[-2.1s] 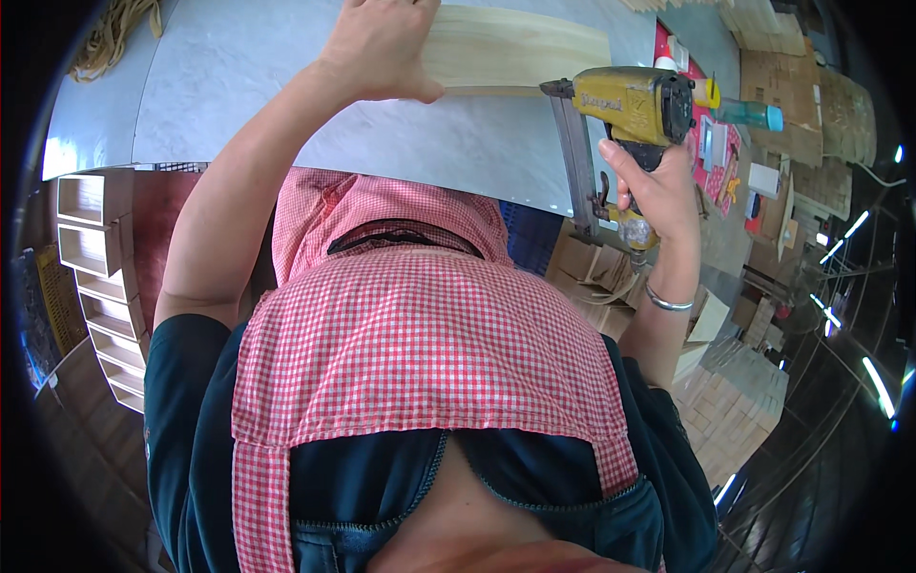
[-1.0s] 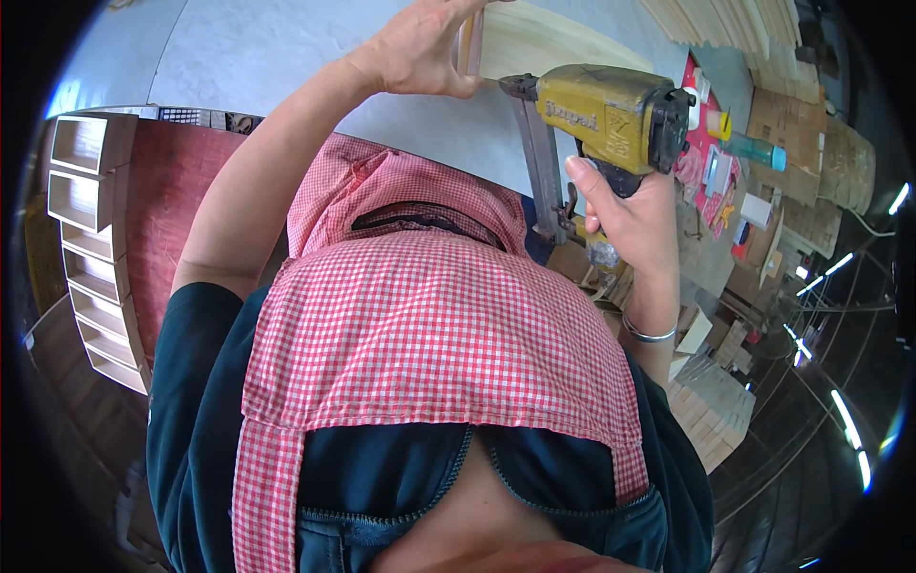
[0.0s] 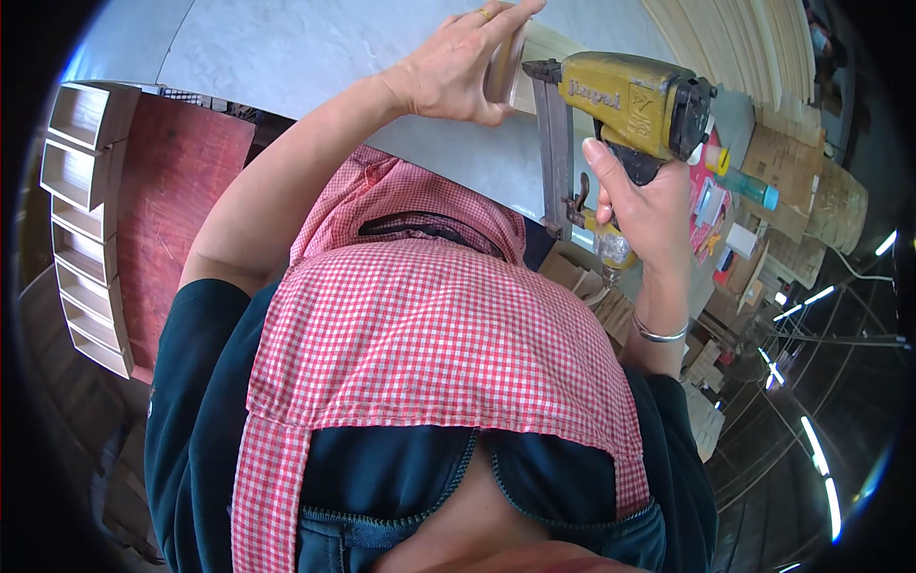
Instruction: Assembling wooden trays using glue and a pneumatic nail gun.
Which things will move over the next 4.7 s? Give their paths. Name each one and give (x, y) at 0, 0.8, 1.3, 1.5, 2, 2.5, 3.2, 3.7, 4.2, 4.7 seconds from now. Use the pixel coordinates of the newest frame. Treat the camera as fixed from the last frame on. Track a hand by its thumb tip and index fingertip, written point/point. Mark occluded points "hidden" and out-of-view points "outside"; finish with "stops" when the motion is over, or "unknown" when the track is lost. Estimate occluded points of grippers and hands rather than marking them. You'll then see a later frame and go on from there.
yellow pneumatic nail gun: (625, 112) (620, 98) (625, 91) (631, 80) (645, 45) (654, 25) (702, 103) (704, 97) (707, 104) (681, 213)
wooden tray: (541, 64) (530, 48) (531, 45) (532, 53) (551, 50) (580, 60) (622, 93) (621, 90) (636, 103) (618, 31)
left hand: (514, 104)/(540, 2) (516, 107)/outside (514, 106)/outside (517, 82)/outside (514, 88)/outside (507, 83)/(483, 2) (564, 118)/(584, 77) (566, 117)/(585, 75) (563, 118)/(585, 76) (510, 12)/outside
right hand: (589, 148)/(594, 155) (597, 147)/(604, 144) (603, 140)/(608, 138) (613, 128)/(620, 125) (625, 87)/(629, 94) (640, 75)/(645, 75) (678, 128)/(676, 130) (682, 125)/(679, 129) (684, 133)/(686, 145) (659, 228)/(676, 225)

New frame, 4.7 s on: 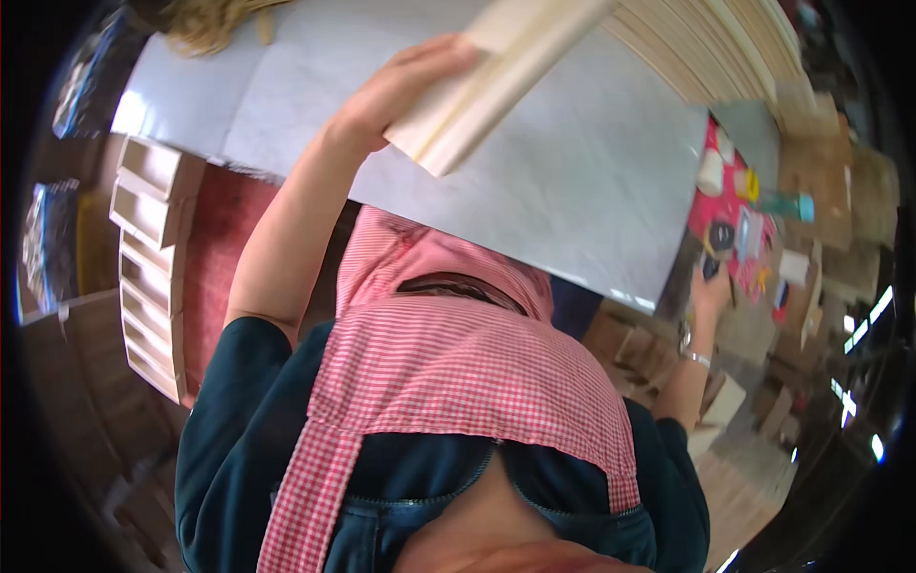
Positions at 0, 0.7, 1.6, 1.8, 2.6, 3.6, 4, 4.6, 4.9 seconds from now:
yellow pneumatic nail gun: (716, 246) hidden hidden (689, 258) stops
wooden tray: (494, 72) (282, 98) (144, 270) (136, 276) (143, 261) stops
left hand: (474, 84)/(471, 71) (356, 151)/(357, 143) (174, 277)/(175, 274) (176, 257)/(166, 254) (325, 229)/(317, 237) (445, 256)/(453, 236) (413, 215)/(407, 213) (386, 196)/(383, 212) (386, 186)/(383, 172)
right hand: (698, 268)/(715, 261) (671, 204)/(682, 197) (537, 195)/(542, 177) (523, 263)/(528, 262) (549, 274)/(553, 298) (467, 277)/(476, 253) (605, 259)/(625, 236) (615, 150)/(627, 135) (603, 154)/(615, 136)

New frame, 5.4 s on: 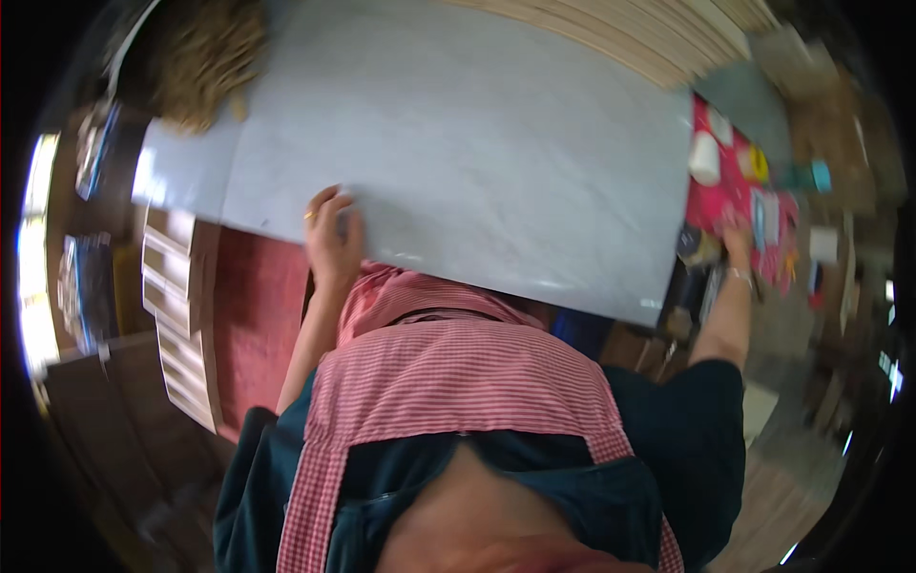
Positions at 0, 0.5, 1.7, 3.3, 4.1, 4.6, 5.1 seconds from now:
pink rag: (733, 222) (528, 96) (295, 206) hidden hidden hidden hidden
left hand: (352, 214)/(349, 200) (345, 190)/(339, 170) (220, 111)/(224, 91) (291, 161)/(286, 130) (336, 145)/(338, 113) (373, 104)/(378, 69) (455, 22)/outside
right hand: (719, 214)/(723, 211) (509, 118)/(504, 94) (305, 232)/(293, 232) (731, 15)/(729, 35) (715, 9)/(712, 33) (727, 11)/(723, 37) (737, 7)/(729, 32)

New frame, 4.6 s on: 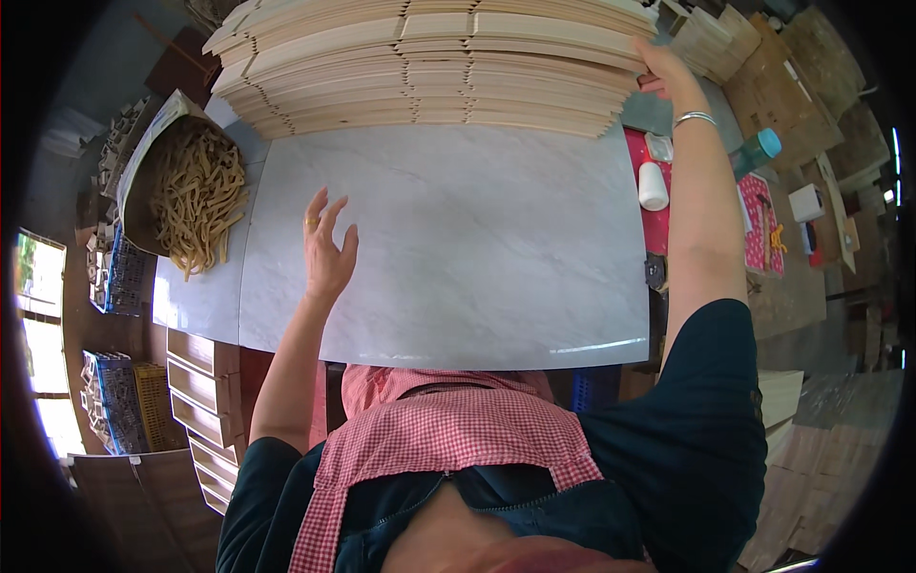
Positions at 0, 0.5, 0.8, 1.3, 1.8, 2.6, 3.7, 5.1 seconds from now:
yellow pneumatic nail gun: (655, 272) (655, 272) (655, 272) (655, 272) (702, 265) stops
set of grooved wooden boards: (444, 27) (431, 25) (429, 48) (473, 229) (471, 235) (468, 199) (466, 260) (465, 276)
left hand: (349, 232)/(346, 201) (396, 148)/(389, 127) (346, 51)/(366, 72) (389, 217)/(400, 220) (410, 262)/(414, 262) unknown
right hand: (627, 38)/(636, 63) (632, 30)/(638, 56) (648, 60)/(649, 80) (653, 259)/(671, 253) (681, 289)/(702, 273) (585, 221)/(582, 194) (586, 329)/(594, 301) (637, 322)/(653, 307)

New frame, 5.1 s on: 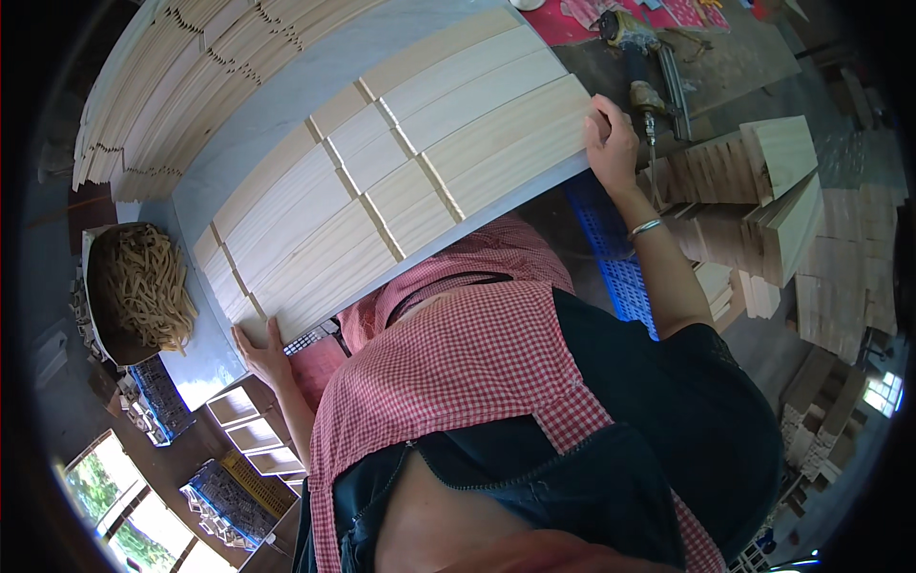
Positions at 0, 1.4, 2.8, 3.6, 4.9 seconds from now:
white glue bottle: (528, 3) (528, 3) outside outside outside
left hand: (269, 318)/(236, 325) (224, 272)/(215, 280) (217, 253)/(207, 256) stops
right hand: (589, 123)/(596, 100) (541, 56)/(542, 52) outside outside (599, 10)/(607, 11)

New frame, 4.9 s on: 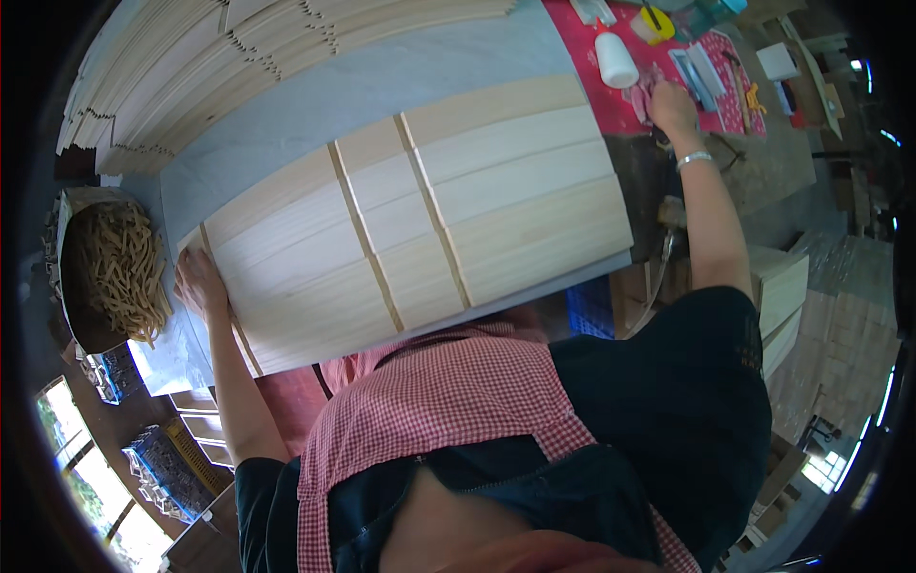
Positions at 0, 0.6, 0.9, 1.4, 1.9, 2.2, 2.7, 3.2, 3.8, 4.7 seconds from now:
set of grooved wooden boards: (401, 222) (399, 212) (402, 213) (403, 211) (395, 214) (394, 181) (398, 177) (400, 170) stops
right hand: (655, 95)/(662, 96) (587, 103)/(585, 103) (586, 107)/(584, 108) (505, 108)/(506, 90) (349, 147)/(356, 135) (349, 119)/(358, 108) (417, 102)/(416, 88) (609, 142)/(610, 133) (610, 140)/(610, 129) (618, 179)/(624, 166)

